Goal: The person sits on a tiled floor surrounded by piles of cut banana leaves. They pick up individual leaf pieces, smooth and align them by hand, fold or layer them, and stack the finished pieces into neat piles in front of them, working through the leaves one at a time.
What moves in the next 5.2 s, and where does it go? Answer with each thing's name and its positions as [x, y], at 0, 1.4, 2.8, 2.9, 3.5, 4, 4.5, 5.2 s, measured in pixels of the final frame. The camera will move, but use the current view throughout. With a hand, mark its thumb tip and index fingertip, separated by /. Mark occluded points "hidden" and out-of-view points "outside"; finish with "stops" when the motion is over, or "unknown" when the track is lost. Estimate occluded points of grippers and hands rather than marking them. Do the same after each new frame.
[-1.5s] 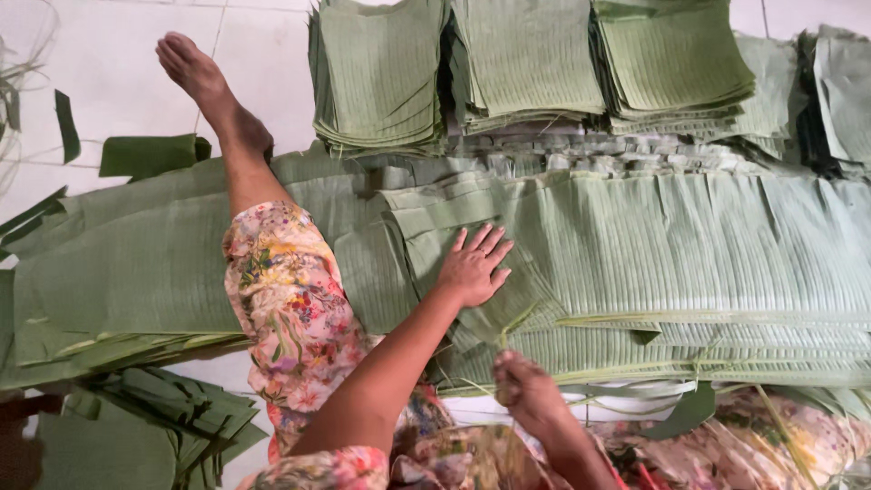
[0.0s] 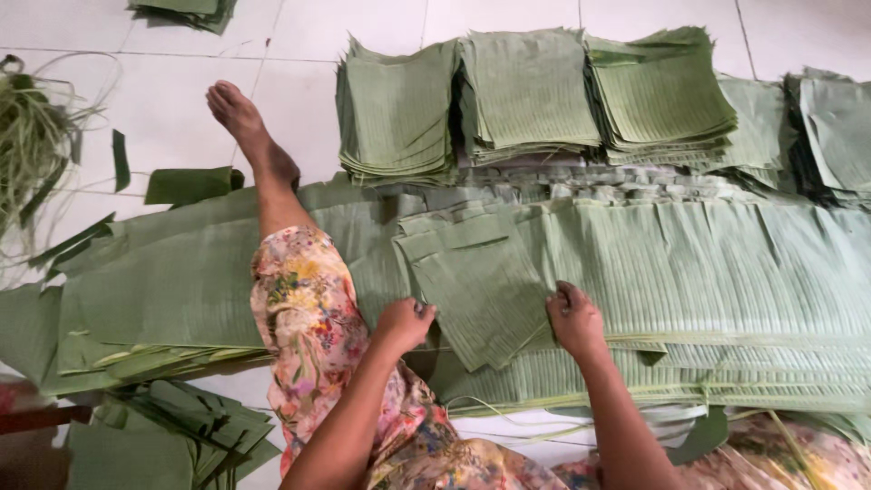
bunch of cut banana leaf squares: [487, 293] [558, 253] [502, 180] [451, 116] [409, 118] [400, 113] stops
small banana leaf piece with a slit: hidden [538, 297] [549, 320] [547, 318] [543, 321] [521, 314] [487, 304] [479, 308]
left hand: [434, 309]/[419, 321] [491, 292]/[492, 279] [423, 213]/[417, 218] [385, 161]/[373, 157] [368, 158]/[363, 141] [483, 268]/[485, 248] [508, 327]/[534, 308] [498, 323]/[522, 308]
right hand: [558, 307]/[569, 293] [548, 327]/[551, 312] [560, 350]/[558, 343] [561, 350]/[559, 345] [563, 363]/[567, 343] [562, 340]/[566, 335] [565, 349]/[557, 348] [583, 367]/[598, 348]

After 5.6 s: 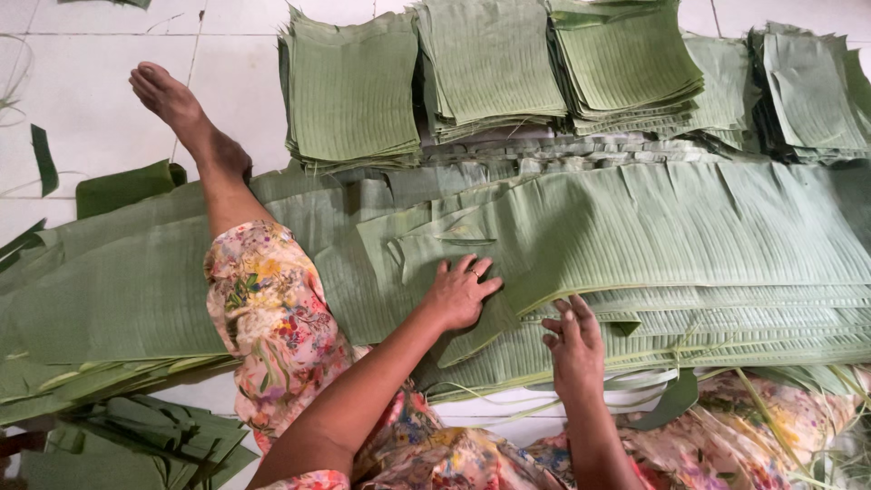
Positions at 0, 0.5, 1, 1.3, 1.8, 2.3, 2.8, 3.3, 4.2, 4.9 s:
small banana leaf piece with a slit: [456, 289] [453, 288] [456, 289] [455, 284] [432, 264] [52, 389] [96, 473] [98, 472] hidden hidden
long banana leaf: [687, 229] [683, 236] [724, 253] [750, 258] [705, 254] [702, 257] [709, 254] [663, 252] [675, 243] [687, 240]
left hand: [474, 303]/[498, 282] [483, 306]/[494, 283] [485, 297]/[491, 274] [491, 339]/[488, 289] [440, 285]/[437, 282] [123, 22]/[98, 22] [141, 29]/[110, 20] [446, 305]/[443, 268] [536, 296]/[550, 268] [546, 327]/[564, 313]
right hand: [563, 316]/[567, 300] [540, 302]/[536, 312] [632, 382]/[623, 381] [635, 385]/[631, 385] [572, 360]/[569, 367] [552, 358]/[534, 356] [541, 362]/[532, 359] [471, 365]/[467, 372] [584, 479]/[589, 452] [597, 340]/[589, 344]

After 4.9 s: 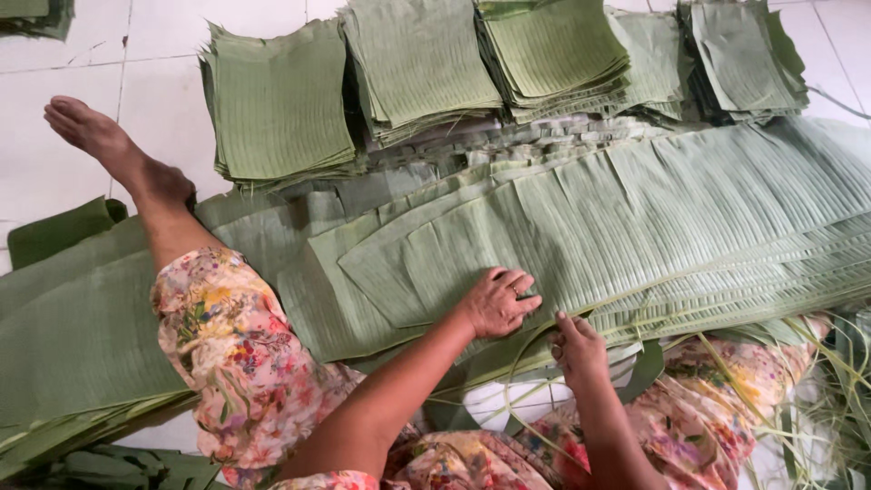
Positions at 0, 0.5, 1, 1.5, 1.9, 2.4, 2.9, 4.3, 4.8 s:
long banana leaf: [640, 215] [718, 230] [633, 219] [615, 222] [626, 216] [706, 223] [624, 216] [644, 240] [587, 231]
bunch of torn banana leaf squares: hidden [460, 267] hidden hidden hidden [468, 272] hidden [472, 281] hidden
dark green leaf strip: [446, 415] [446, 415] [446, 415] [658, 435] [725, 350] stops
left hand: [520, 316]/[536, 301] [524, 316]/[533, 289] [502, 259]/[503, 223] [499, 284]/[508, 252] [522, 315]/[537, 299] [518, 266]/[524, 232] [502, 276]/[508, 243] [497, 234]/[496, 204] [502, 284]/[511, 253]
right hand: [572, 322]/[565, 327] [659, 383]/[636, 390] [468, 379]/[467, 377] [599, 427]/[603, 423] [577, 316]/[575, 326] [647, 392]/[624, 374] [468, 379]/[466, 389] [621, 401]/[609, 390] [477, 387]/[481, 396]

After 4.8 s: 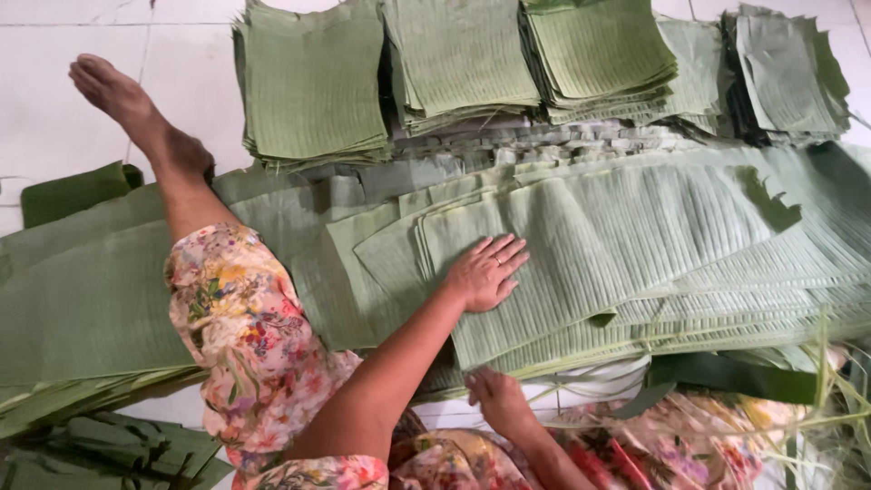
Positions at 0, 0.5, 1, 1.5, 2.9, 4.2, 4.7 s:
long banana leaf: [606, 238] [603, 243] [609, 242] [610, 285] [556, 249] [505, 285] [498, 282]
bunch of torn banana leaf squares: hidden hidden hidden [465, 279] [455, 222] [471, 254] [470, 256]
left hand: [513, 285]/[526, 254] [516, 296]/[544, 272] [532, 319]/[544, 304] [523, 223]/[504, 175] [527, 307]/[536, 293] [511, 283]/[520, 260] [513, 297]/[523, 278]
right hand: [479, 385]/[481, 394] [594, 376]/[598, 363] [597, 324]/[593, 329] [565, 429]/[553, 423] [578, 318]/[573, 323] [589, 330]/[591, 317] [548, 284]/[569, 285]

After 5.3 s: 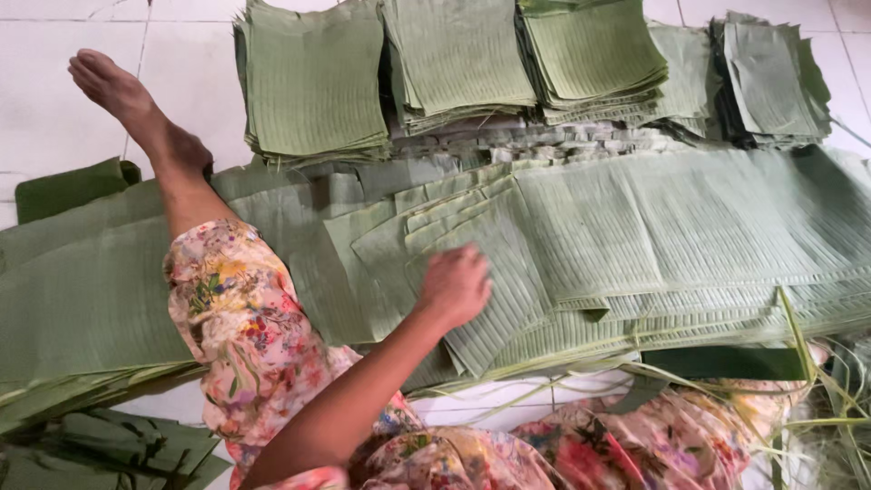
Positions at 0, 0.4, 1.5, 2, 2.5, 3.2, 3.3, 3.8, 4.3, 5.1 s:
bunch of torn banana leaf squares: [483, 279] [479, 266] [432, 210] [328, 82] [317, 83] stops
long banana leaf: [674, 225] [674, 225] [674, 225] [674, 225] [674, 225] [626, 226] [626, 225] [646, 254] [660, 254] [618, 234]
banana leaf end pieces: hidden hidden hidden hidden hidden hidden hidden [403, 242] [427, 260] [424, 271]
dark green leaf strip: [724, 362] [724, 362] [724, 362] [724, 362] [770, 377] [742, 382] stops
left hand: [488, 284]/[480, 269] [439, 288]/[420, 297] [362, 240]/[357, 231] [281, 130]/[273, 118] [454, 273]/[456, 239] [457, 278]/[459, 259] [456, 273]/[458, 254] [455, 273]/[458, 238] [454, 264]/[453, 244] [450, 262]/[445, 232]
right hand: [752, 385]/[748, 381] [553, 283]/[563, 265] [532, 384]/[552, 355] [581, 419]/[594, 393] [644, 369]/[649, 354] [527, 290]/[522, 291] [525, 295]/[517, 297] [538, 360]/[526, 357] [583, 334]/[569, 344] [546, 324]/[544, 326]

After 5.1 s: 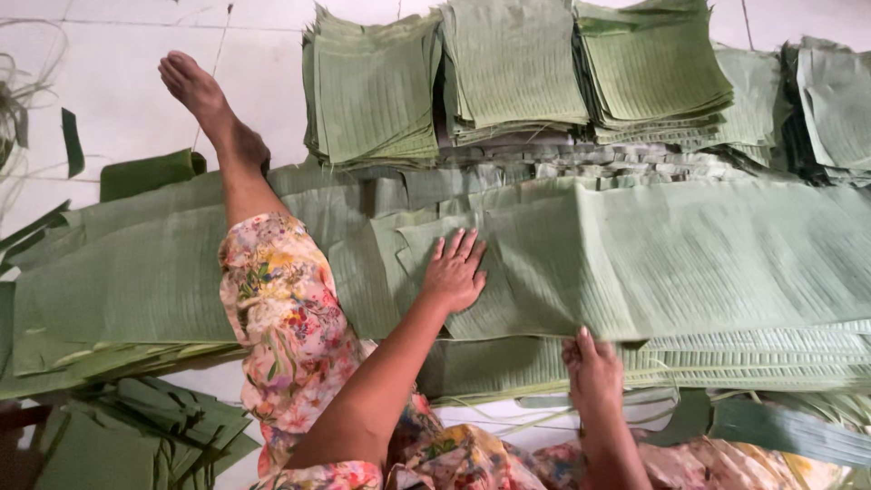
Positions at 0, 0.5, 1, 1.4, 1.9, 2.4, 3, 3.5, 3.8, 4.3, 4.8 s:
long banana leaf: [667, 261] [743, 306] [718, 303] [722, 297] [719, 296] [679, 258] [646, 253] [704, 270] [742, 288] [632, 248] [640, 244]
banana leaf end pieces: [456, 279] [474, 280] [460, 268] [474, 274] [95, 405] [105, 433] stops
left hand: [483, 273]/[480, 243] [483, 269]/[475, 237] [441, 283]/[388, 258] [430, 274]/[418, 269] [248, 65]/[168, 53] [194, 59]/[158, 48] [512, 300]/[524, 280] [513, 300]/[510, 265] [513, 302]/[514, 265] [510, 284]/[513, 261] [514, 294]/[523, 271]
right hand: [577, 346]/[574, 348] [673, 424]/[663, 414] [643, 415]/[635, 408] [636, 406]/[627, 401] [669, 399]/[659, 389] [578, 346]/[568, 357] [554, 323]/[546, 326] [604, 373]/[595, 370] [668, 420]/[665, 399] [493, 341]/[491, 347] [580, 328]/[573, 331]

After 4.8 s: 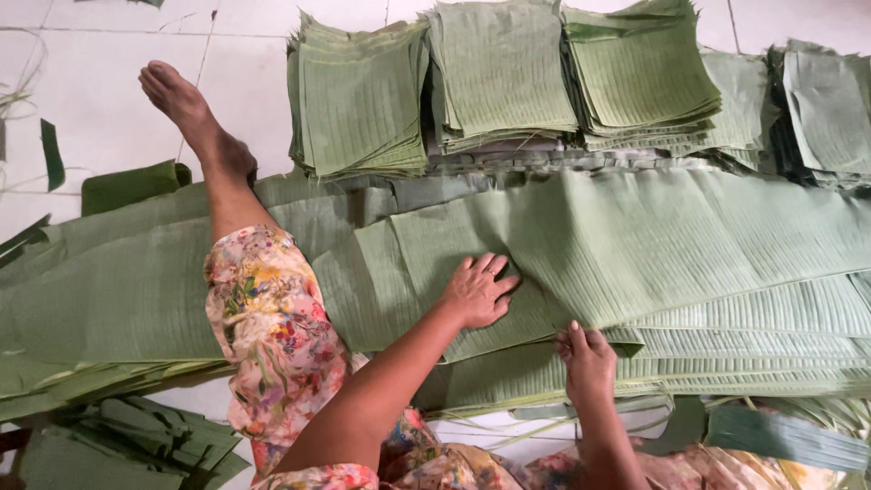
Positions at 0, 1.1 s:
long banana leaf: [633, 248] [598, 256]
right hand: [574, 334]/[568, 337] [507, 351]/[497, 357]

